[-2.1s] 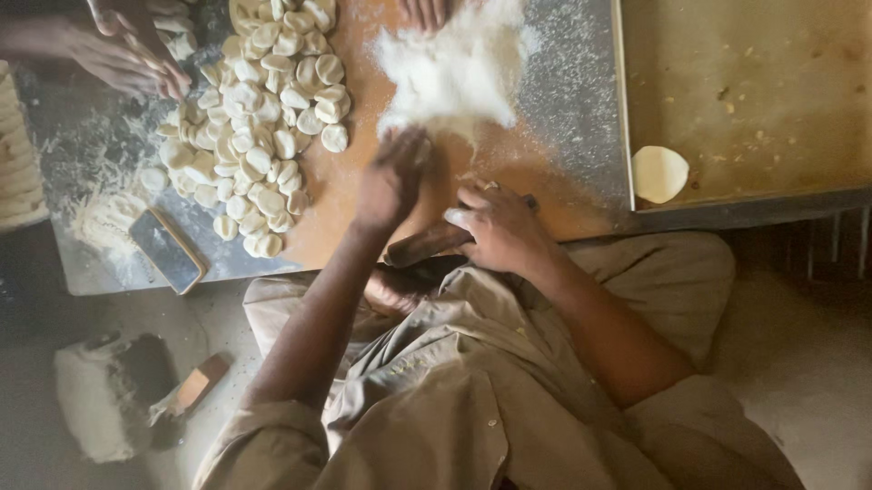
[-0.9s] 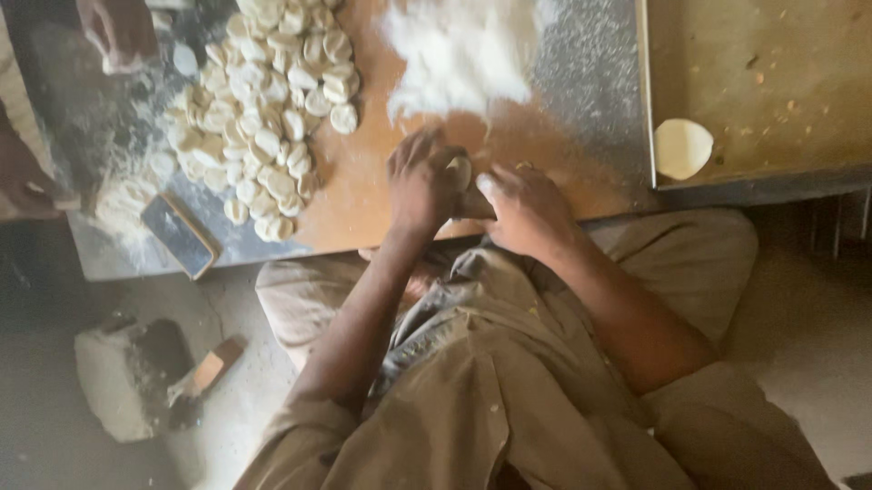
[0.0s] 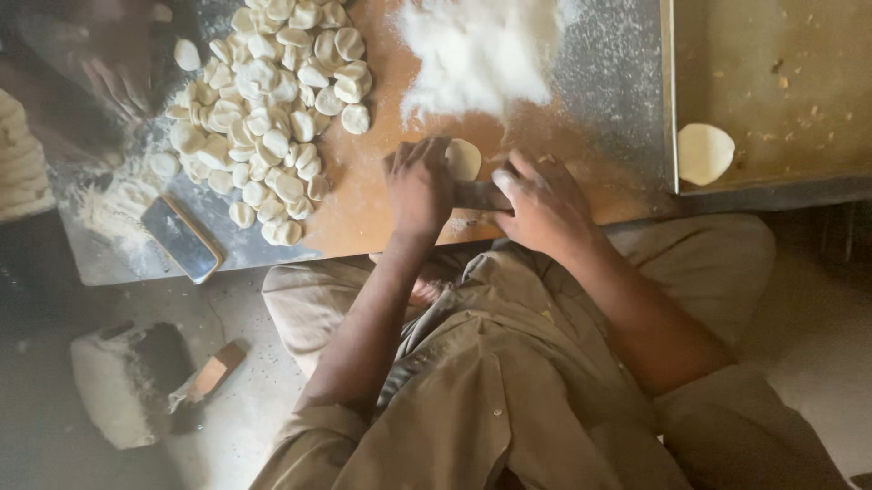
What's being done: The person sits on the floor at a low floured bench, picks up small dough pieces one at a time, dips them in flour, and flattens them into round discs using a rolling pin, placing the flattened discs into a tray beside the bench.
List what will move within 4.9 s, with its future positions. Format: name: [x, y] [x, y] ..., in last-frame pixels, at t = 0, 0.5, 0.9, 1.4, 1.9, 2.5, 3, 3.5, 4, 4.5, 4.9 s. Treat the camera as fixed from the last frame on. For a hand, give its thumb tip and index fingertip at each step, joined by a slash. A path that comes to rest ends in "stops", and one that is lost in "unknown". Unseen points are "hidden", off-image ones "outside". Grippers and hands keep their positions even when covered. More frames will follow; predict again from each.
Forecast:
dark wooden rolling pin: [477, 196] [462, 208] [489, 182] [515, 127] [488, 206] [487, 210] [482, 193] [474, 180] [485, 210] [482, 219] [494, 201]
white dough piece: [461, 161] [750, 117] [779, 144] stops
white dough piece: hidden hidden hidden hidden [452, 118] [474, 176] [471, 171] [471, 171] [467, 177] [837, 111] [850, 131]
left hand: [442, 156]/[444, 141] [703, 130]/[734, 133] [470, 108]/[464, 70] [405, 186]/[379, 147] [454, 139]/[447, 94] [471, 200]/[457, 144] [449, 142]/[449, 129] [434, 115]/[429, 116] [451, 177]/[451, 151] [780, 136]/[838, 119] [527, 147]/[523, 112]
right hand: [500, 217]/[502, 185] [492, 204]/[488, 189] [505, 207]/[489, 184] [526, 156]/[540, 113] [510, 217]/[494, 185] [500, 223]/[507, 198] [498, 209]/[505, 174] [486, 192]/[499, 172] [507, 219]/[500, 193] [492, 226]/[492, 196] [506, 213]/[505, 200]

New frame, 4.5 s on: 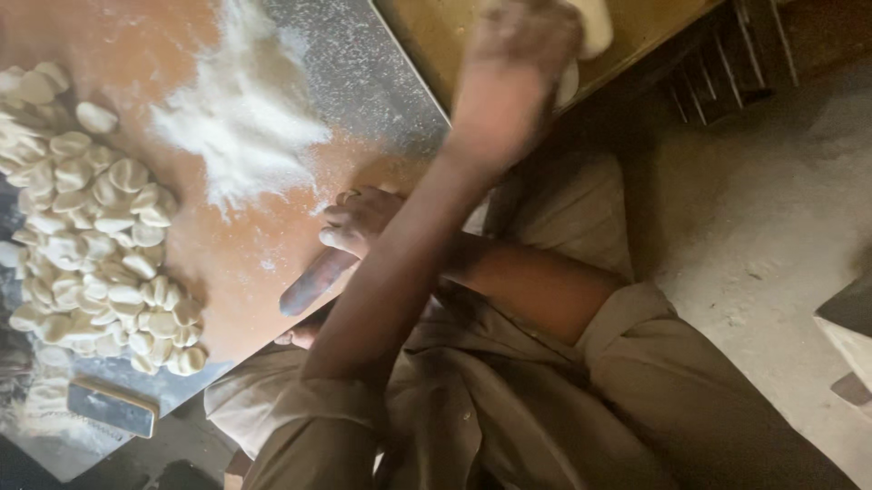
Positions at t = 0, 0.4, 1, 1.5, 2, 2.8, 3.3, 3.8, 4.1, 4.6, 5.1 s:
dark wooden rolling pin: [334, 264] [333, 243] [324, 193] [349, 268] [339, 244] [330, 263] [319, 249] [362, 254] [312, 290] [332, 178] [336, 267]
white dough piece: [572, 11] [602, 20] stops
white dough piece: hidden hidden hidden hidden [280, 246] [280, 246] [280, 246] [360, 69] [465, 36] stops
white dough piece: hidden hidden hidden hidden hidden hidden hidden hidden hidden [156, 262] [149, 245]
left hand: [536, 61]/[575, 20] [327, 183]/[299, 157] [237, 291]/[224, 271] [326, 225]/[280, 185] [314, 235]/[271, 196] [274, 239]/[265, 238] [263, 222]/[262, 221] [352, 104]/[356, 101] [417, 138]/[433, 111] [225, 257]/[199, 242] [188, 232]/[191, 227]
right hand: [345, 267]/[335, 237] [353, 247]/[342, 238] [343, 208]/[339, 175] [371, 262]/[341, 243] [357, 249]/[341, 226] [355, 269]/[344, 243] [341, 263]/[332, 227] [364, 263]/[347, 246] [359, 268]/[339, 246] [355, 195]/[360, 162] [362, 272]/[338, 243]

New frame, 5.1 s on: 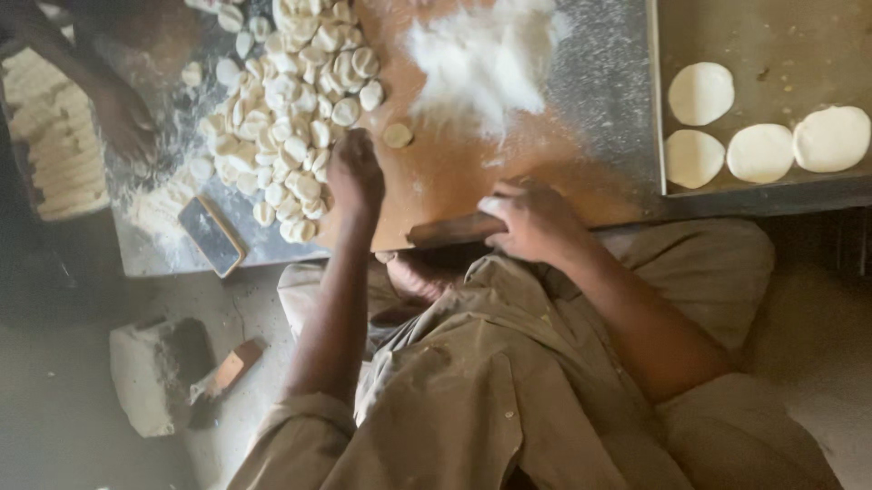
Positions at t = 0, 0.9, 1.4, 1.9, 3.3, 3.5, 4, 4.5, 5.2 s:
dark wooden rolling pin: [474, 226] [489, 229] [482, 188] [467, 221] [474, 223] [436, 231] [490, 203] [478, 205] [486, 236]
white dough piece: [357, 129] [426, 162] [468, 181] [468, 181] [515, 131] [754, 74] [777, 92] stops
white dough piece: [396, 135] [396, 135] [396, 135] [396, 135] [396, 135] [396, 135] [390, 135] [383, 136] [492, 130]
left hand: [372, 138]/[374, 136] [480, 225]/[472, 184] [443, 130]/[434, 108] [433, 181]/[428, 177] [507, 124]/[506, 122] [692, 102]/[726, 74] [421, 112]/[403, 82] [389, 141]/[392, 134] [480, 155]/[488, 130]
right hand: [492, 242]/[487, 208] [501, 245]/[494, 219] [491, 202]/[505, 177] [495, 238]/[495, 209] [492, 227]/[485, 207] [491, 230]/[484, 215] [518, 210]/[515, 202] [497, 223]/[499, 195] [503, 243]/[500, 214]

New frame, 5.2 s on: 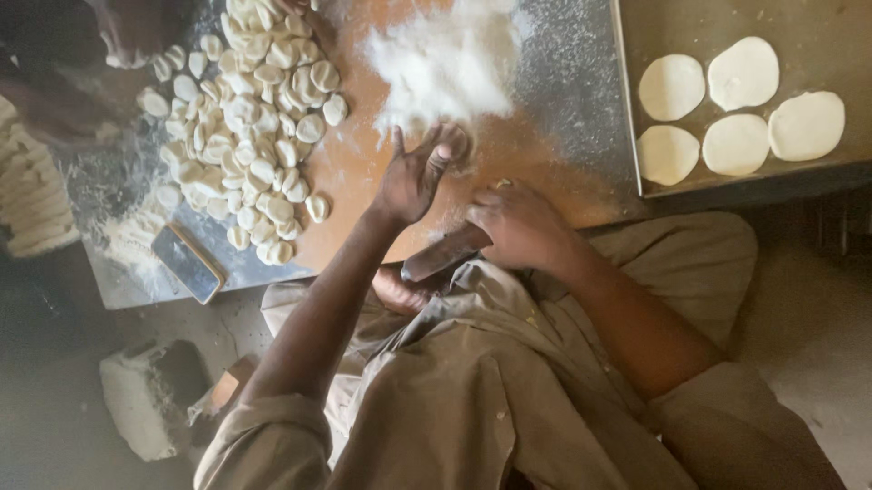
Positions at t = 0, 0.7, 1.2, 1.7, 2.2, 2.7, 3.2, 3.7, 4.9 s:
dark wooden rolling pin: [463, 242] [456, 202] [438, 220] [439, 222] [460, 241] [423, 242] [485, 151] [457, 231] [449, 190]
white dough piece: [454, 143] [425, 190] [425, 190] [425, 190] [722, 39] [766, 48] [799, 55] [825, 60] [825, 60]
white dough piece: [317, 208] [317, 208] [317, 208] [317, 208] [317, 208] [317, 208] [341, 210] [414, 113] [438, 192]
left hand: [450, 161]/[456, 133] [413, 149]/[406, 128] [396, 183]/[386, 183] [400, 188]/[398, 175] [618, 60]/[631, 56] [558, 141]/[558, 103] [357, 224]/[337, 203] [438, 147]/[416, 108] [413, 121]/[401, 101]
right hand: [481, 248]/[476, 218] [478, 217]/[480, 193] [477, 232]/[469, 203] [461, 241]/[462, 207] [467, 236]/[455, 214] [469, 239]/[472, 225] [494, 172]/[513, 132] [480, 245]/[464, 205] [458, 204]/[471, 179]

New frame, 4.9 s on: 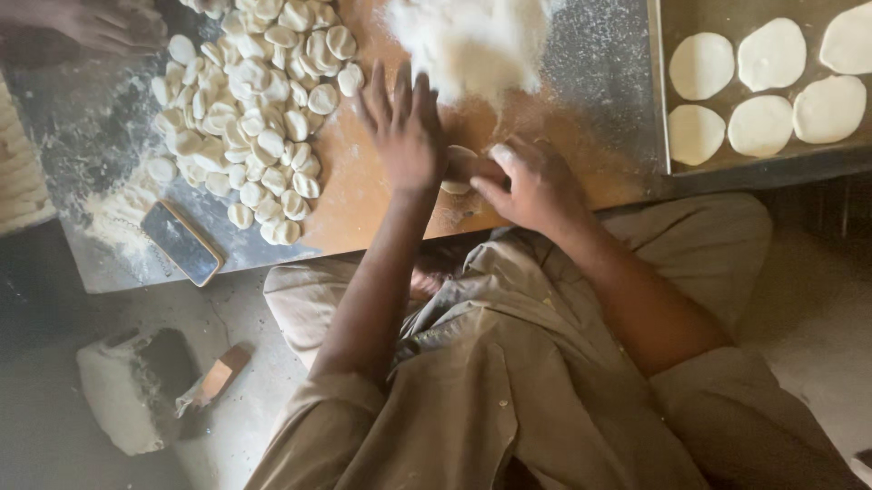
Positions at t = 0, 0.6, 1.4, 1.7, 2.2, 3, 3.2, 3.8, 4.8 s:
dark wooden rolling pin: [467, 169] [473, 213] [496, 145] [495, 129] [476, 208] [467, 164] [469, 156] [471, 214] [470, 161]
white dough piece: [458, 170] [628, 21] outside stops
white dough piece: hidden hidden [299, 187] [351, 173] [465, 110] [453, 178] [453, 178] [461, 181] [476, 140]
left hand: [431, 96]/[419, 74] [580, 40]/[584, 20] [353, 194]/[304, 178] [364, 188]/[347, 166] [469, 137]/[452, 94] [445, 92]/[400, 47] [438, 56]/[419, 20] [450, 157]/[446, 152] [439, 118]/[425, 123]
right hand: [478, 183]/[492, 157] [501, 208]/[482, 190] [515, 160]/[530, 142] [511, 157]/[528, 122] [499, 218]/[483, 190] [479, 173]/[494, 147] [486, 156]/[505, 142] [507, 209]/[492, 195] [503, 178]/[509, 149]

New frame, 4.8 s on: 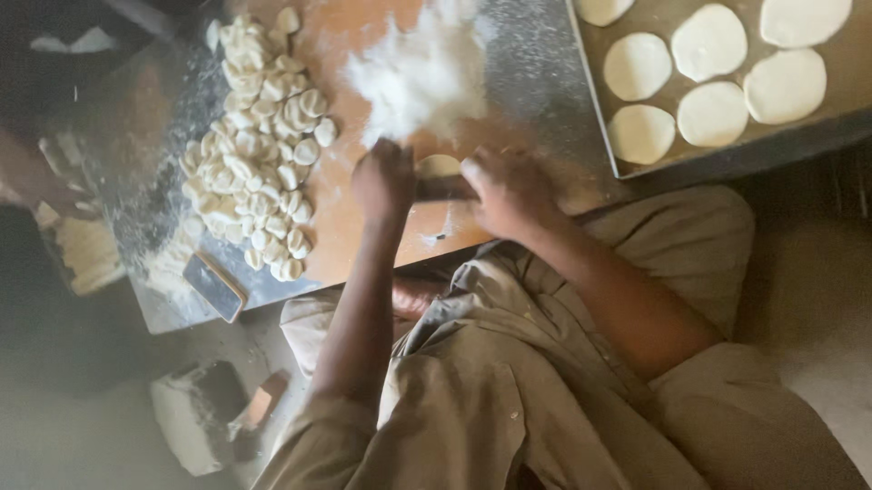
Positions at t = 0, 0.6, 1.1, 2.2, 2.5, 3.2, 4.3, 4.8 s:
dark wooden rolling pin: [441, 188] [456, 215] [425, 228] [443, 230] [452, 236] [442, 191] [433, 208] [439, 235]
white dough piece: [437, 169] [453, 170] hidden outside stops
white dough piece: hidden hidden hidden [301, 170] [323, 183] [382, 217] [382, 217] [352, 210]
left hand: [412, 151]/[399, 158] [444, 142]/[441, 140] [644, 117]/[654, 76] [349, 170]/[353, 162] [431, 188]/[425, 154] [410, 145]/[377, 112] [394, 151]/[387, 148] [377, 184]/[374, 174]
right hand: [469, 200]/[470, 173] [484, 210]/[472, 196] [470, 219]/[466, 193] [468, 232]/[452, 209] [475, 242]/[454, 217] [449, 204]/[461, 182] [443, 225]/[449, 200] [453, 246]/[441, 216]

